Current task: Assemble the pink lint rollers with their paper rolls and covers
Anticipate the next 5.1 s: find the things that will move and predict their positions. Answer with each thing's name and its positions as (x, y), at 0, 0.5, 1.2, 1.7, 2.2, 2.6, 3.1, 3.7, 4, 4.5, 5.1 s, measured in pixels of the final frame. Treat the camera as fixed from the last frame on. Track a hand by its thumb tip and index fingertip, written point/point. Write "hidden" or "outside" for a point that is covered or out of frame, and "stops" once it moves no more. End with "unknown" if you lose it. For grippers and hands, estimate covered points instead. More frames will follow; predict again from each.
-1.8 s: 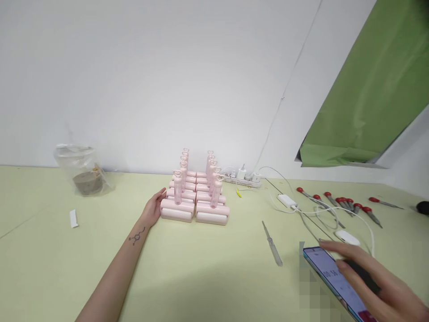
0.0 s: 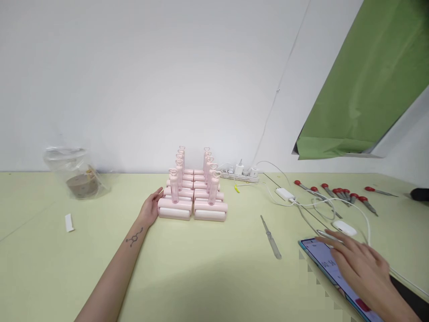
pink lint roller frame: (175, 205) (175, 205) (175, 209) (210, 266) (235, 233) (205, 267) (189, 256) (178, 261) (182, 256) (199, 273) outside
white paper roll: (174, 213) (174, 213) (176, 217) (199, 275) (221, 234) (191, 275) (175, 259) (164, 262) (168, 259) (184, 275) outside
translucent pink roller cover: (174, 216) (174, 216) (176, 220) (193, 280) (171, 217) stops
clear pink roller handle tube: (174, 190) (174, 190) (175, 195) (232, 243) (262, 225) (230, 250) (214, 248) (210, 259) (211, 249) (213, 265) (256, 282)
pink heart-loop handle cap: (173, 174) (173, 174) (175, 180) (257, 226) (295, 220) (259, 237) (241, 241) (250, 250) (243, 221) (250, 229) (250, 229)
left hand: (160, 194)/(164, 187) (160, 191)/(163, 187) (170, 221)/(159, 209) (189, 244)/(193, 236) (162, 219)/(156, 206) (198, 257)/(199, 240) (189, 245)/(190, 244) (180, 243)/(188, 243) (182, 242)/(190, 240) (197, 260)/(202, 252) (199, 308)/(223, 307)
right hand: (331, 250)/(316, 240) (297, 271)/(282, 254) (257, 260)/(241, 242) (217, 242)/(213, 236) (249, 221)/(245, 217) (219, 248)/(213, 245) (235, 228)/(243, 251) (253, 227)/(261, 256) (244, 223)/(248, 231) (212, 261)/(213, 255) (257, 251)/(252, 266)

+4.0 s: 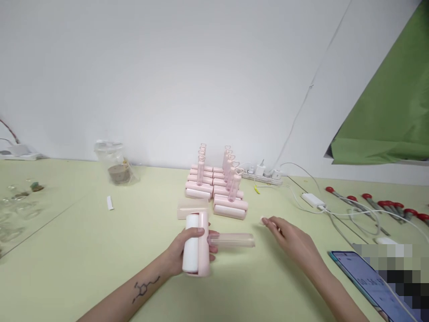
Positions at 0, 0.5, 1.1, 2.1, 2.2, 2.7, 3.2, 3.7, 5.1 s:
pink lint roller frame: (204, 242) (219, 260) (217, 314) (205, 248) (208, 251) (210, 260) (218, 269) (216, 268) (237, 250)
white paper roll: (191, 243) (205, 259) (197, 298) (200, 242) (203, 245) (206, 250) (210, 257) (209, 256) (225, 237)
clear pink roller handle tube: (232, 240) (234, 254) (279, 276) (305, 217) stops
pink heart-loop handle cap: (265, 220) (271, 230) stops
clear-handled screwdriver: (297, 238) (297, 238) (297, 238) (262, 227) (251, 250) (252, 254) (247, 252) (242, 246) (253, 228)
left hand: (204, 229)/(210, 229) (218, 248)/(223, 242) (222, 286)/(243, 293) (208, 246)/(209, 225) (212, 251)/(213, 231) (219, 251)/(218, 237) (226, 257)/(225, 242) (228, 255)/(225, 240) (244, 228)/(235, 218)
right hand: (266, 221)/(269, 231) (233, 251)/(233, 247) (282, 248)/(274, 263) (264, 231)/(262, 229) (250, 248)/(247, 246) (259, 256)/(254, 261) (254, 257)/(243, 252) (252, 262)/(236, 239) (251, 232)/(240, 218)

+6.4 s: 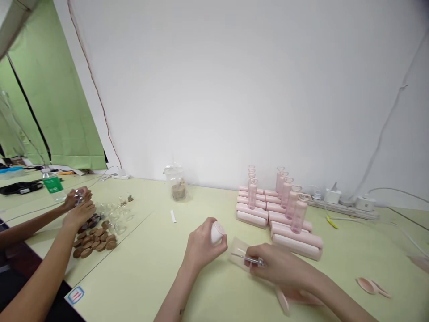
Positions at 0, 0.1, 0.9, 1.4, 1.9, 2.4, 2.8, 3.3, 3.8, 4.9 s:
pink lint roller frame: (298, 296) (298, 296) (298, 296) (298, 296) (298, 296) (298, 296) (298, 296) (317, 306) outside outside
white paper roll: (212, 235) (215, 237) (223, 250) (220, 234) (259, 236) (268, 249) (260, 247) (223, 236) (200, 217) (201, 217)
translucent pink roller cover: (249, 259) (252, 271) (252, 271) (252, 271) (252, 271) (252, 271) (252, 271) (224, 243) (200, 224) (203, 225)
clear-handled screwdriver: (251, 260) (259, 251) (255, 239) (255, 226) (272, 220) (273, 238) (397, 206) hidden hidden (305, 248)
pink lint roller with clear handle: (296, 241) (296, 241) (296, 241) (296, 241) (296, 241) (296, 241) (296, 241) (296, 241) (296, 241) (244, 254)
translucent pink roller cover: (296, 250) (296, 250) (296, 250) (296, 250) (296, 250) (296, 250) (296, 250) (296, 250) (296, 250) (240, 256)
pink heart-loop handle cap: (303, 199) (303, 199) (303, 199) (303, 199) (303, 199) (303, 199) (303, 199) (303, 199) (303, 199) (296, 252)
round pink roll end plug: (219, 230) (221, 231) (242, 251) (239, 263) hidden hidden hidden hidden hidden hidden
left hand: (222, 236)/(220, 225) (225, 239)/(222, 225) (238, 255)/(243, 242) (228, 237)/(218, 220) (266, 240)/(258, 221) (280, 260)/(271, 234) (273, 256)/(265, 227) (224, 241)/(227, 229) (221, 223)/(222, 215) (277, 256)/(274, 261)
right hand: (256, 258)/(253, 265) (251, 251)/(250, 257) (246, 254)/(242, 243) (256, 224)/(251, 234) (275, 212)/(275, 216) (274, 243)/(284, 258) (414, 178)/(382, 196) (341, 321)/(329, 307) (406, 263)/outside (316, 263)/(304, 261)

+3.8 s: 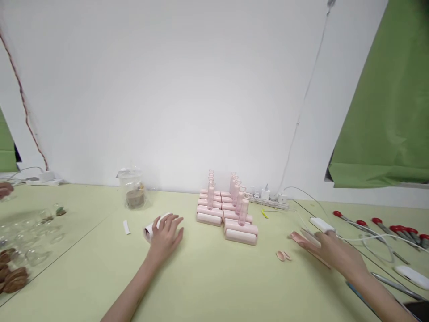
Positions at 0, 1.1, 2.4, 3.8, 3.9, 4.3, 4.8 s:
clear-handled screwdriver: hidden (245, 237) (252, 252) hidden hidden (228, 243) (266, 241)
pink lint roller with clear handle: (241, 231) (201, 256) (199, 261) (229, 272) (230, 271) (221, 262) (223, 252)
translucent pink roller cover: (240, 239) (198, 258) (198, 262) (228, 281) (229, 280) (222, 270) (220, 258)
pink heart-loop handle cap: (246, 198) (240, 242) (244, 245) hidden hidden (316, 260) (316, 260)
left hand: (180, 228)/(182, 221) (227, 250)/(224, 255) (225, 255)/(227, 259) (232, 253)/(229, 241) (234, 262)/(228, 234) (227, 275)/(213, 228) (205, 223)/(212, 231)
right hand: (298, 237)/(310, 244) (252, 248)/(245, 249) (251, 251)/(245, 235) unknown

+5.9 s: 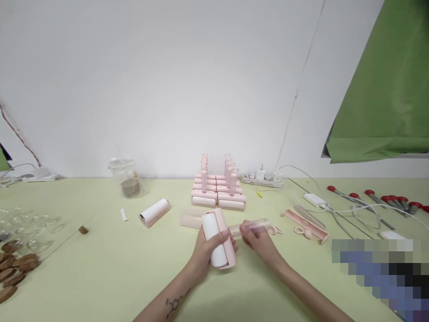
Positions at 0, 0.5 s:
pink lint roller with clear handle: (219, 239) (232, 245)
left hand: (227, 232)/(226, 232) (242, 259)/(236, 238)

